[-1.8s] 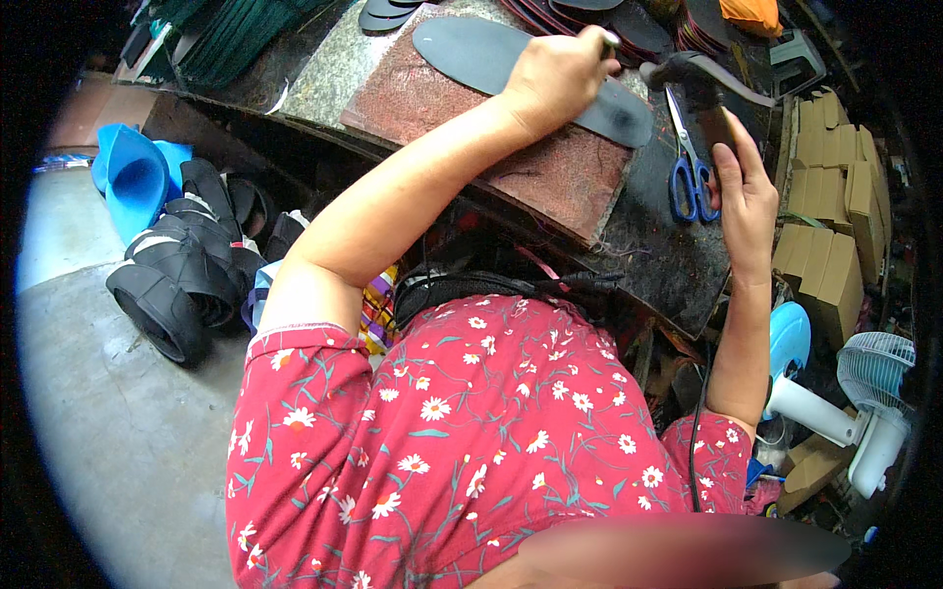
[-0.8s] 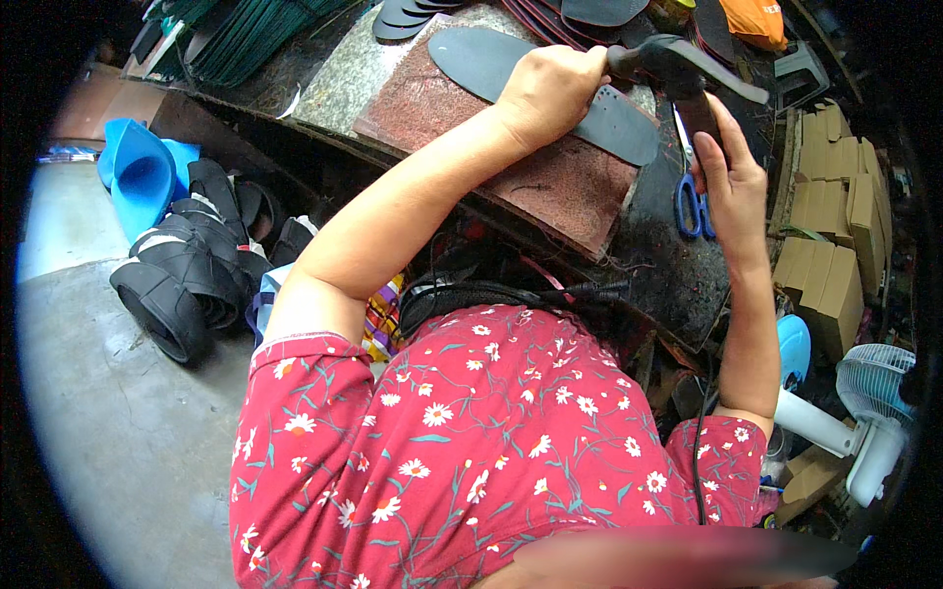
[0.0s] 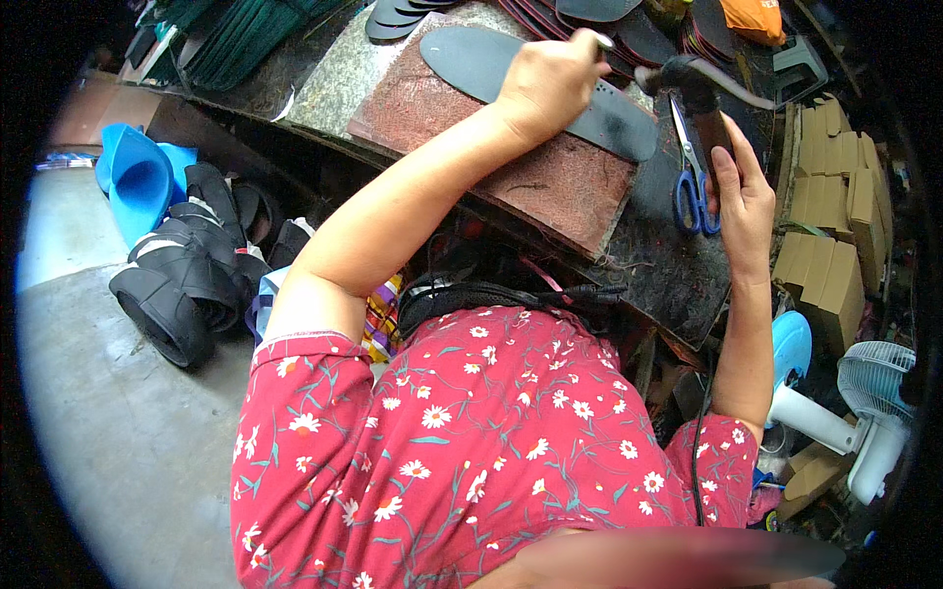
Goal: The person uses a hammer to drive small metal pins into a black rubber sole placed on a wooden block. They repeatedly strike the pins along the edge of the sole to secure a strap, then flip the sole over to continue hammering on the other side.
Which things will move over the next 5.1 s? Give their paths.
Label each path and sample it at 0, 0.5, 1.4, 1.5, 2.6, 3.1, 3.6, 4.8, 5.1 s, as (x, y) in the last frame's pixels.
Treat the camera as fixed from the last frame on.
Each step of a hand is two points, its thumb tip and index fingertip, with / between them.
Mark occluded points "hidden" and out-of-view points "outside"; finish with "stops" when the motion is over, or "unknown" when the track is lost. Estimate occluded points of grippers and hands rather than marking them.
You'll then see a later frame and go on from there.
claw hammer with wooden handle: (704, 112) (806, 123) (793, 121) (777, 110) (676, 127) (710, 107) (683, 161) (662, 242) (671, 249)
metal hole punch: (601, 46) (596, 47) (578, 37) (591, 42) (548, 22) (557, 35) (589, 54) outside outside
black rubber sole: (539, 90) (539, 90) (539, 90) (539, 90) (539, 90) (539, 90) (539, 90) outside (600, 6)
left hand: (608, 66)/(590, 52) (613, 71)/(599, 50) (591, 56)/(574, 44) (599, 64)/(581, 49) (575, 30)/(566, 36) (584, 51)/(566, 43) (602, 68)/(584, 51) outside outside
right hand: (710, 148)/(712, 116) (803, 183)/(811, 127) (752, 151)/(753, 104) (745, 149)/(745, 100) (690, 154)/(695, 124) (731, 144)/(729, 109) (706, 204)/(716, 171) (686, 254)/(689, 231) (740, 213)/(751, 195)

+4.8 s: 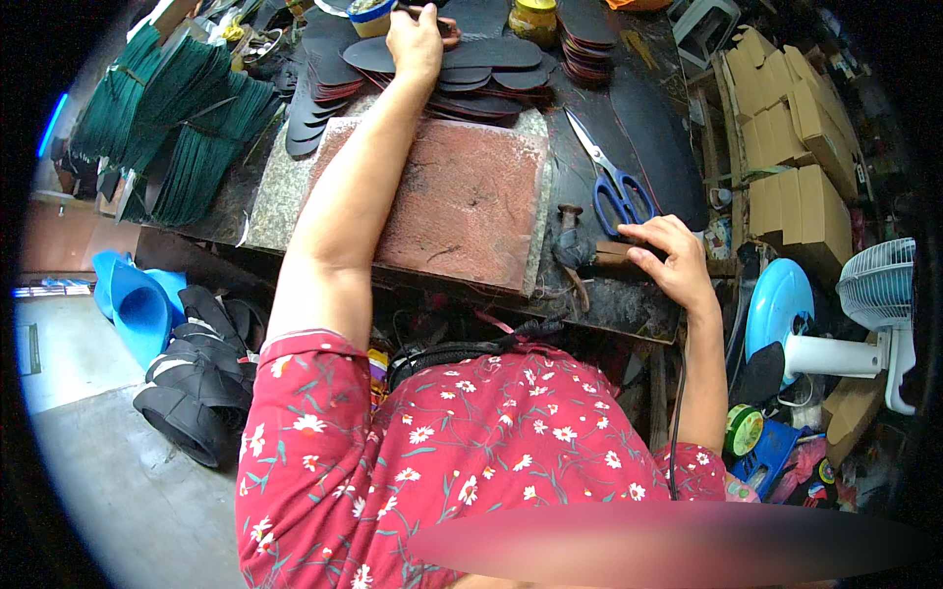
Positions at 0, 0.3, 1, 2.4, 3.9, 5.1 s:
claw hammer with wooden handle: (598, 253) (610, 257) (610, 257) hidden (584, 175) (586, 159)
metal hole punch: (421, 16) (410, 47) (366, 95) (306, 169) (420, 115) (427, 112)
black rubber sole: (656, 140) (656, 140) (734, 81) (440, 180) (450, 181) (450, 181)
left hand: (436, 3)/(435, 14) (437, 50)/(432, 54) (379, 87)/(383, 92) (318, 154)/(319, 157) (446, 120)/(443, 118) (447, 108)/(449, 111)
right hand: (631, 255)/(628, 231) (675, 191)/(680, 169) (745, 143)/(740, 106) (536, 229)/(511, 191) (608, 204)/(610, 165) (609, 182)/(607, 141)

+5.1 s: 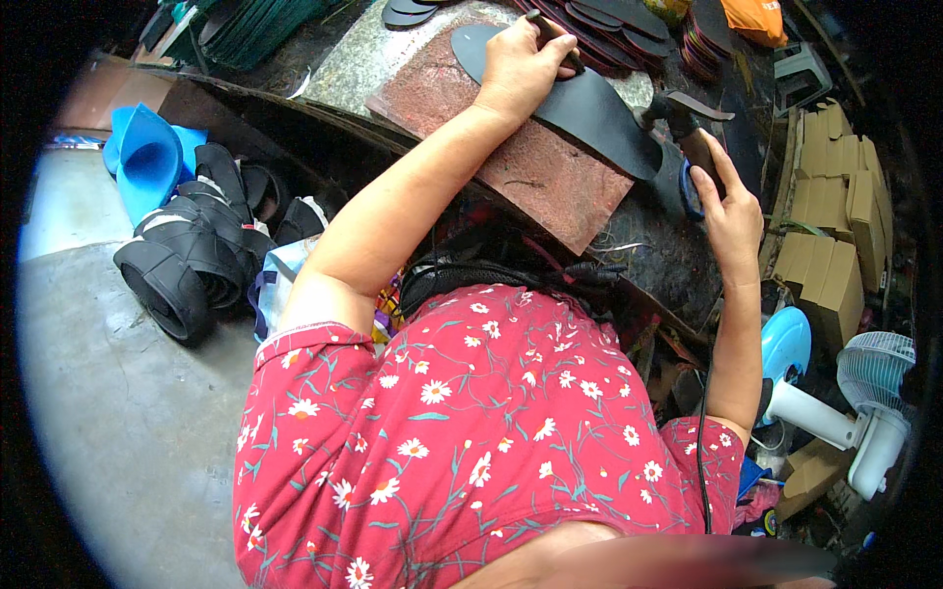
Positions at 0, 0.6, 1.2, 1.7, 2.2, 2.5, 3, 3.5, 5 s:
claw hammer with wooden handle: (690, 138) (706, 128) (689, 143) (783, 130) (708, 141) (722, 136) (768, 146) (696, 160) (695, 159)
metal hole punch: (550, 34) (564, 42) (564, 36) (630, 72) (596, 54) (641, 88) (616, 66) (594, 34) (539, 33)
left hand: (572, 37)/(570, 42) (588, 54)/(579, 53) (590, 46)/(584, 49) (629, 88)/(618, 71) (614, 69)/(599, 68) (646, 102)/(638, 84) (637, 89)/(622, 76) (618, 48)/(611, 46) (560, 43)/(552, 45)
right hand: (696, 169)/(706, 133) (721, 157)/(732, 117) (696, 177)/(708, 138) (751, 167)/(781, 125) (720, 172)/(735, 131) (736, 178)/(759, 133) (768, 187)/(791, 150) (704, 194)/(717, 156) (703, 193)/(714, 154)

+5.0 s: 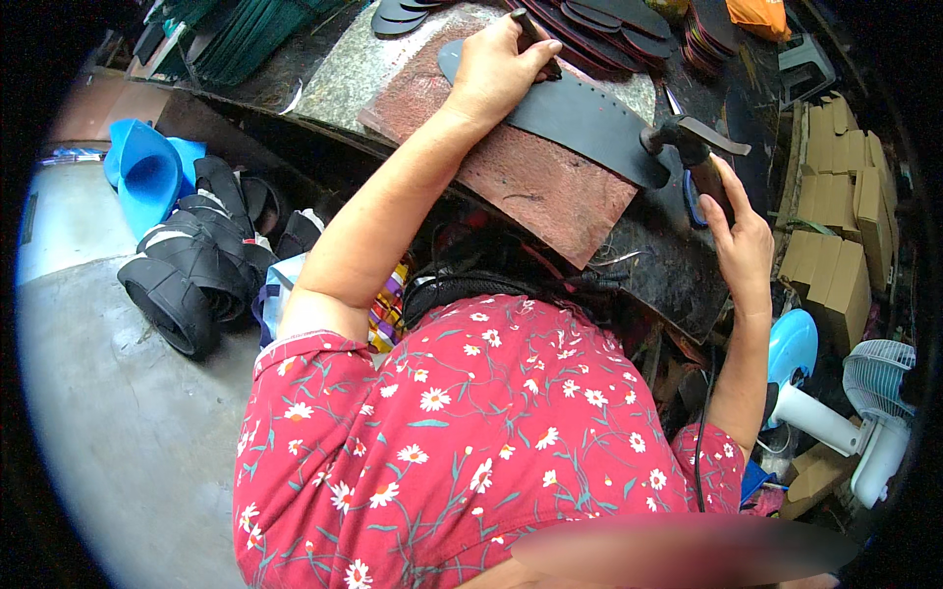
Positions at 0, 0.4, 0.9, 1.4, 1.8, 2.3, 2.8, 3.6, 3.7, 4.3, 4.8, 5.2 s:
claw hammer with wooden handle: (697, 162) (728, 120) (680, 128) (806, 117) (687, 142) (773, 115) (697, 145) (717, 146) (764, 141) (736, 164) (706, 152) (688, 153)
metal hole punch: (532, 35) (539, 35) (531, 27) (577, 45) (546, 36) (616, 59) (573, 42) (590, 50) (598, 51) (601, 53) (614, 57) (535, 37)
left hand: (554, 45)/(546, 47) (567, 51)/(555, 45) (560, 35)/(553, 36) (592, 65)/(578, 48) (571, 42)/(565, 51) (614, 77)/(600, 60) (596, 61)/(584, 57) (613, 69)/(596, 62) (621, 75)/(603, 62) (624, 73)/(609, 69) (632, 70)/(620, 59) (561, 50)/(553, 48)
right hand: (705, 197)/(716, 156) (739, 162)/(751, 112) (689, 160)/(699, 119) (755, 149)/(783, 96) (695, 177)/(706, 138) (747, 159)/(774, 113) (709, 175)/(722, 135) (728, 182)/(743, 140) (758, 188)/(779, 143) (745, 201)/(758, 162) (711, 190)/(721, 151) (699, 190)/(708, 151)

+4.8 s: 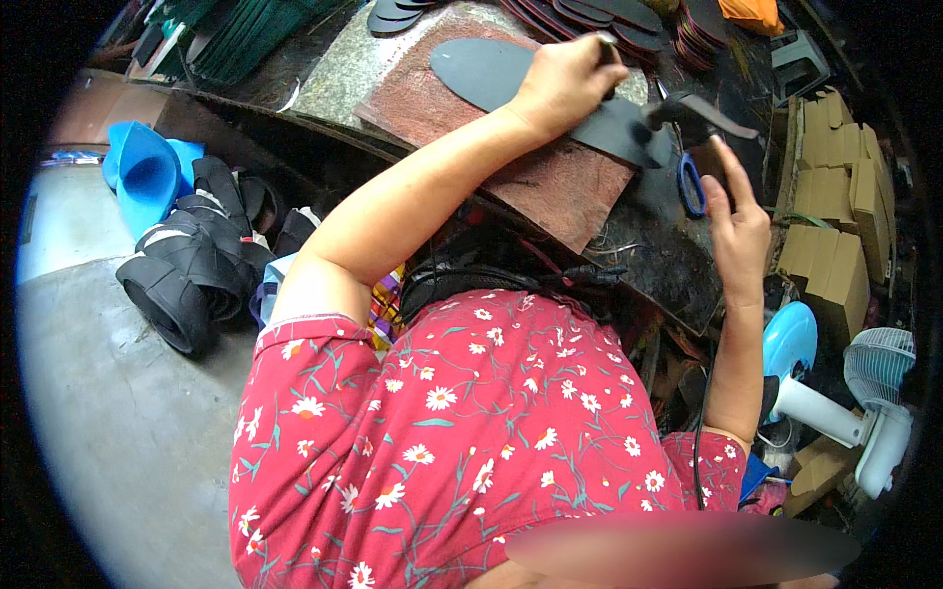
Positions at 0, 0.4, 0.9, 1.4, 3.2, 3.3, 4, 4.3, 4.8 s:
claw hammer with wooden handle: (700, 143) (682, 144) (782, 110) (713, 99) (693, 147) (692, 147) (687, 143) (684, 142) (744, 99)
metal hole punch: (607, 52) (529, 32) (547, 36) (599, 49) (580, 42) (593, 48) (582, 36) (555, 39) (607, 51)
left hand: (625, 63)/(613, 53) (555, 45)/(546, 44) (572, 56)/(560, 53) (597, 69)/(581, 54) (614, 62)/(599, 55) (610, 64)/(598, 65) (612, 52)/(601, 48) (577, 57)/(567, 52) (608, 75)/(591, 58)
right hand: (706, 180)/(716, 142) (694, 181)/(702, 142) (780, 164)/(796, 115) (716, 141)/(725, 93) (708, 176)/(717, 141) (699, 177)/(705, 144) (702, 174)/(711, 138) (695, 176)/(701, 142) (741, 143)/(757, 90)

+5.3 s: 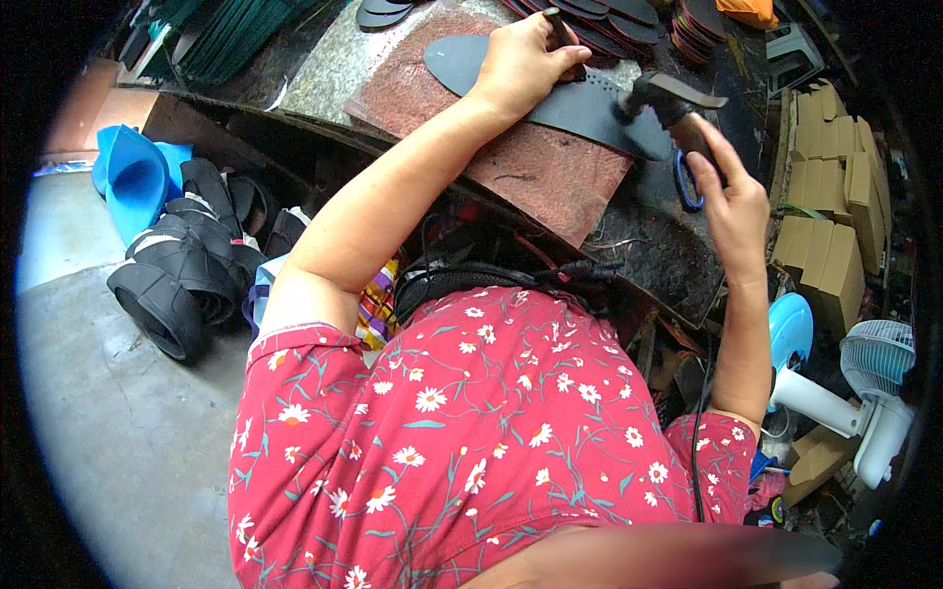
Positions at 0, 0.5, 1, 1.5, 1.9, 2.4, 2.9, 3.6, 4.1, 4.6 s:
claw hammer with wooden handle: (681, 125) (685, 122) (798, 118) (671, 132) (738, 109) (675, 128) (740, 108) (673, 125) (711, 114) (676, 217)
metal hole punch: (560, 32) (575, 35) (600, 47) (538, 15) (553, 31) (552, 23) (627, 56) (559, 32) (619, 68) (556, 40)
left hand: (578, 47)/(569, 50) (601, 54)/(583, 47) (614, 67)/(600, 50) (562, 26)/(557, 31) (572, 50)/(562, 49) (587, 42)/(576, 38) (619, 80)/(608, 56) (588, 54)/(572, 49) (611, 82)/(602, 65) (582, 49)/(572, 45)
right hand: (696, 152)/(702, 114) (696, 154)/(703, 118) (774, 163)/(792, 113) (682, 163)/(689, 125) (747, 151)/(758, 105) (685, 159)/(693, 125) (739, 154)/(756, 107) (685, 156)/(689, 122) (716, 157)/(728, 121) (684, 214)/(694, 171)

